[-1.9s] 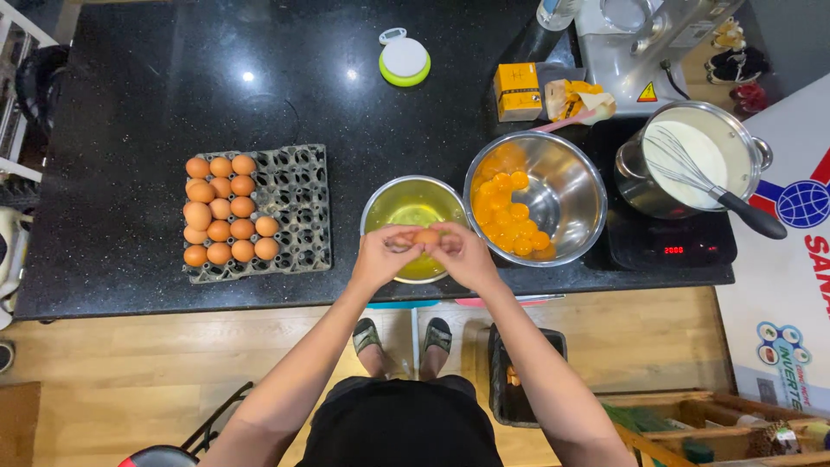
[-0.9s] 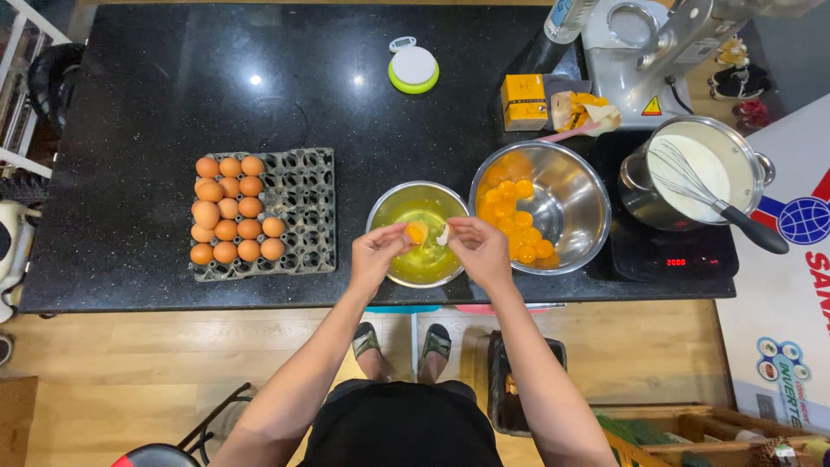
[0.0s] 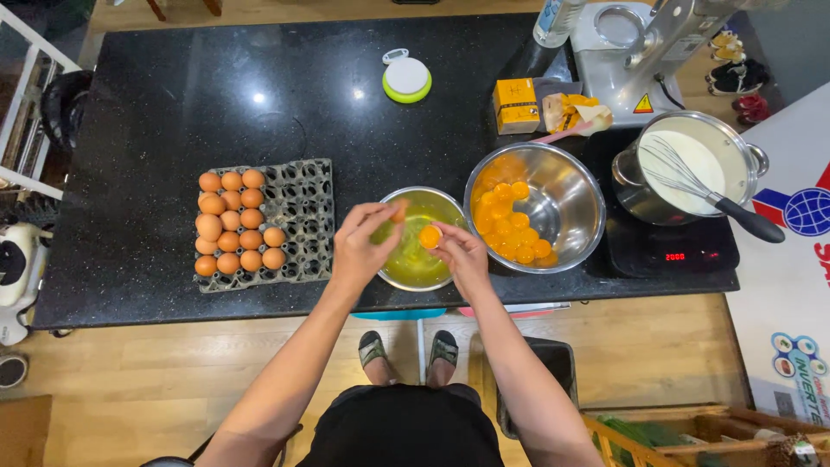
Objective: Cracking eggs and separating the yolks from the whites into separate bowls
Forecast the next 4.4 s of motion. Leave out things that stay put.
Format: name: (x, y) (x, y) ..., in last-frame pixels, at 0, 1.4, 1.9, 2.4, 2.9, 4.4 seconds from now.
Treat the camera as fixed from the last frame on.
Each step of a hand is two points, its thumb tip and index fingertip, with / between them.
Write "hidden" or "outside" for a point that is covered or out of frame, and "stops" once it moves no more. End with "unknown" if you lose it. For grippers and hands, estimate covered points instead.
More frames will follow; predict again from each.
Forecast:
brown egg: (427, 236) (419, 228) (426, 224) (419, 227) (409, 222) (408, 217)
left hand: (400, 224)/(398, 208) (414, 239)/(405, 216) (409, 236)/(401, 214) (409, 234)/(399, 218) (404, 230)/(396, 214) (395, 221)/(390, 208)

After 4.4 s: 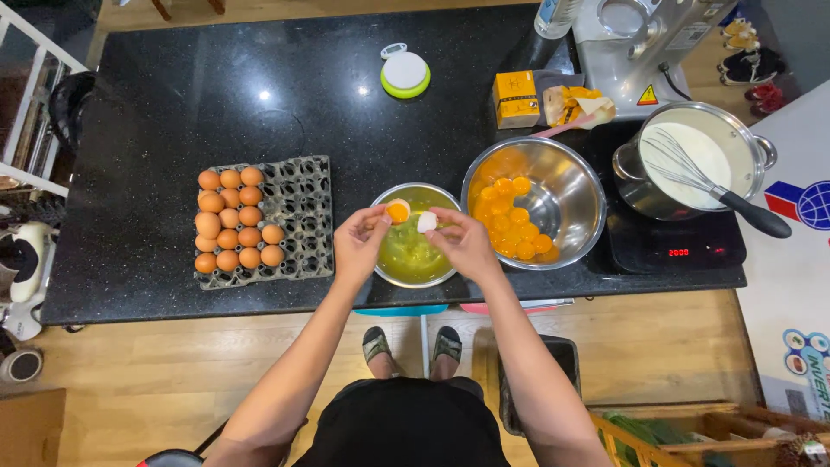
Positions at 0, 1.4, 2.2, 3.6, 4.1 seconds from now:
brown egg: (405, 214) (558, 357) hidden hidden hidden
brown egg: (272, 233) hidden (411, 262) (415, 236) (414, 224)
left hand: (391, 219)/(387, 205) (319, 220)/(294, 214) (420, 270)/(399, 237) (409, 241)/(406, 224) (402, 230)/(400, 216)
right hand: (427, 236)/(431, 209) (560, 366)/(597, 339) (418, 275)/(411, 250) (425, 243)/(428, 223) (430, 231)/(433, 204)

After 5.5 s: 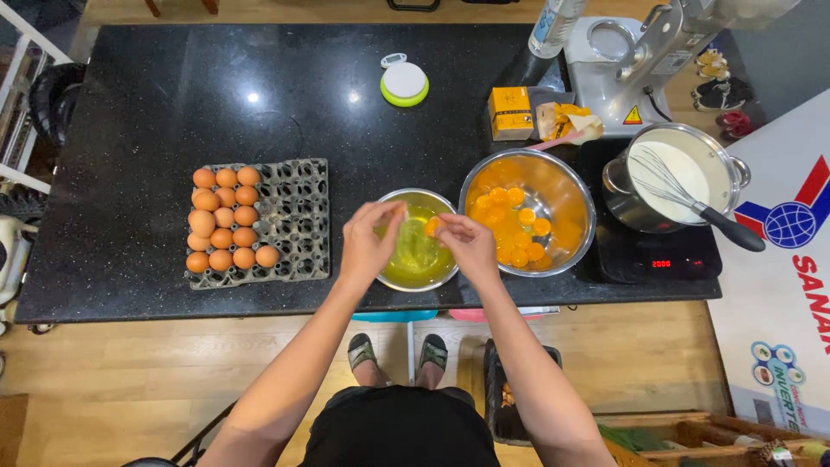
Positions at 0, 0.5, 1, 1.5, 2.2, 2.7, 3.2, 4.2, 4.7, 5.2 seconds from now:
brown egg: (429, 226) (417, 225) (407, 222) (412, 222) (424, 224) (464, 214) (481, 218) hidden hidden hidden
brown egg: (266, 257) (266, 257) (266, 257) (266, 257) (266, 257) (266, 257) (266, 257) hidden hidden (322, 253)
left hand: (401, 217)/(404, 205) (407, 230)/(405, 215) (398, 222)/(395, 207) (403, 224)/(406, 208) (389, 227)/(390, 214) (394, 231)/(393, 218) (460, 217)/(461, 205) (256, 252)/(258, 236) (272, 261)/(266, 239) (321, 249)/(311, 232)
right hand: (434, 233)/(440, 215) (419, 233)/(425, 212) (437, 236)/(435, 220) (428, 226)/(427, 214) (439, 229)/(432, 210) (479, 220)/(472, 200) (497, 226)/(505, 208) (488, 297)/(483, 285) (401, 298)/(393, 292) (364, 285)/(367, 253)

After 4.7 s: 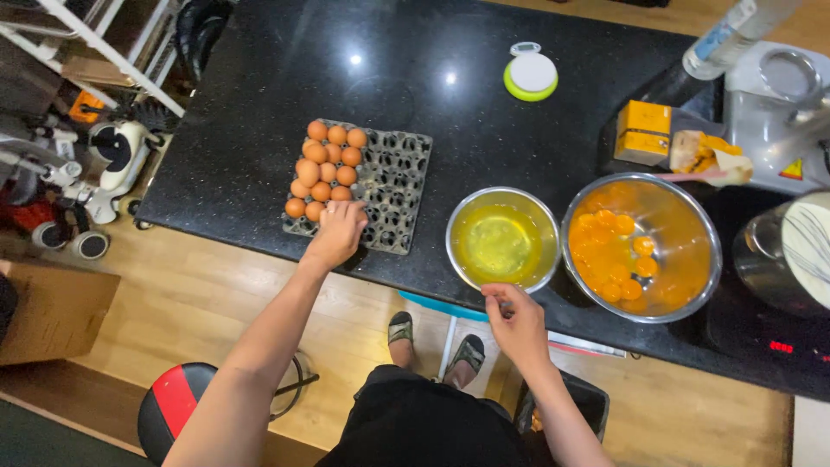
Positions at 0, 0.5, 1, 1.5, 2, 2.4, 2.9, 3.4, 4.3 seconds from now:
brown egg: hidden (423, 233) (538, 275) (520, 248) (517, 247) (520, 244) (529, 236) (528, 228) (556, 240)
left hand: (364, 225)/(364, 203) (422, 228)/(416, 209) (496, 259)/(484, 236) (509, 258)/(517, 235) (504, 252)/(507, 235) (511, 249)/(510, 233) (513, 235)/(511, 219) (514, 226)/(514, 206) (524, 196)/(534, 171)
right hand: (488, 299)/(482, 291) (456, 276)/(469, 245) (528, 283)/(534, 259) (515, 261)/(525, 238) (506, 257)/(517, 233) (512, 252)/(523, 234) (531, 249)/(541, 220) (544, 248)/(548, 224) (546, 249)/(552, 227)

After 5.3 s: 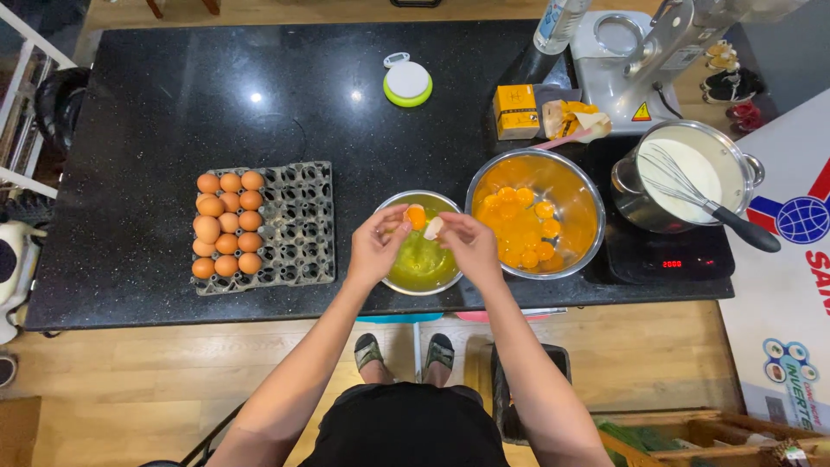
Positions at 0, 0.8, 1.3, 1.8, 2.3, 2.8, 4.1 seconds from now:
brown egg: (421, 221) (439, 225) (448, 227) (431, 226) (390, 268) (376, 261) (548, 245)
left hand: (412, 226)/(408, 205) (411, 234)/(409, 216) (427, 236)/(422, 217) (404, 235)/(399, 219) (372, 228)/(367, 213) (364, 225)/(358, 210) (555, 261)/(549, 234)
right hand: (441, 234)/(438, 214) (451, 227)/(448, 207) (464, 227)/(457, 210) (446, 226)/(438, 205) (401, 265)/(389, 255) (383, 254)/(373, 245) (559, 246)/(557, 235)

